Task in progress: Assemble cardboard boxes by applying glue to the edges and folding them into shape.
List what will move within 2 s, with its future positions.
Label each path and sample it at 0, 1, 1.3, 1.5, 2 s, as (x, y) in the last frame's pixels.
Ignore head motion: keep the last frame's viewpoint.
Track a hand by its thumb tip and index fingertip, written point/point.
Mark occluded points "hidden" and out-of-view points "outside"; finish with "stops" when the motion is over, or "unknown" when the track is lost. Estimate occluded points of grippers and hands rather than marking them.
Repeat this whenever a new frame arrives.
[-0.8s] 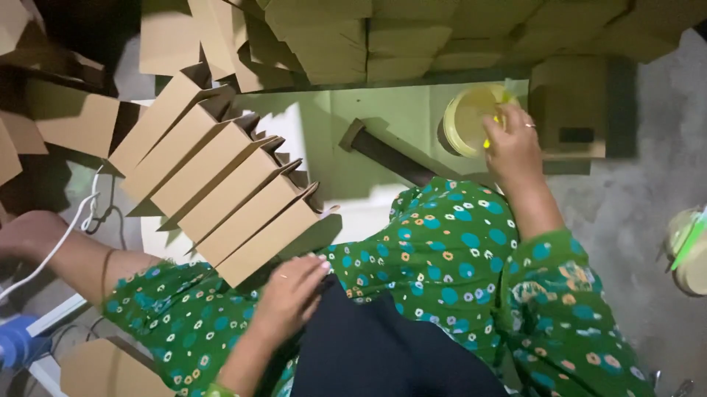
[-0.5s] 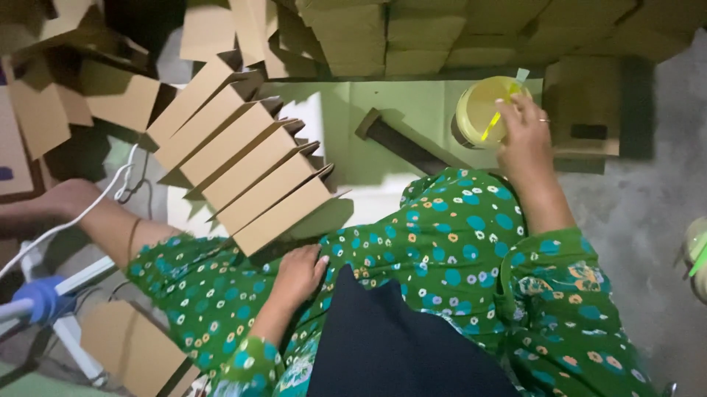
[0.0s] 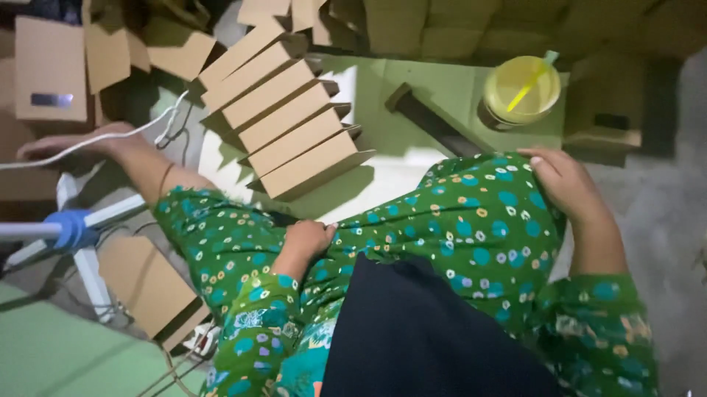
brown cardboard box: (310, 165) (317, 174) (349, 164) (363, 191) (335, 219)
left hand: (335, 220)/(320, 229) (338, 185)/(334, 166) (340, 196)/(308, 166) (342, 231)/(297, 187) (322, 256)/(292, 202)
right hand: (538, 156)/(520, 149) (490, 143)/(486, 144) (458, 166)/(457, 120) (396, 212)/(388, 138) (361, 245)/(353, 174)

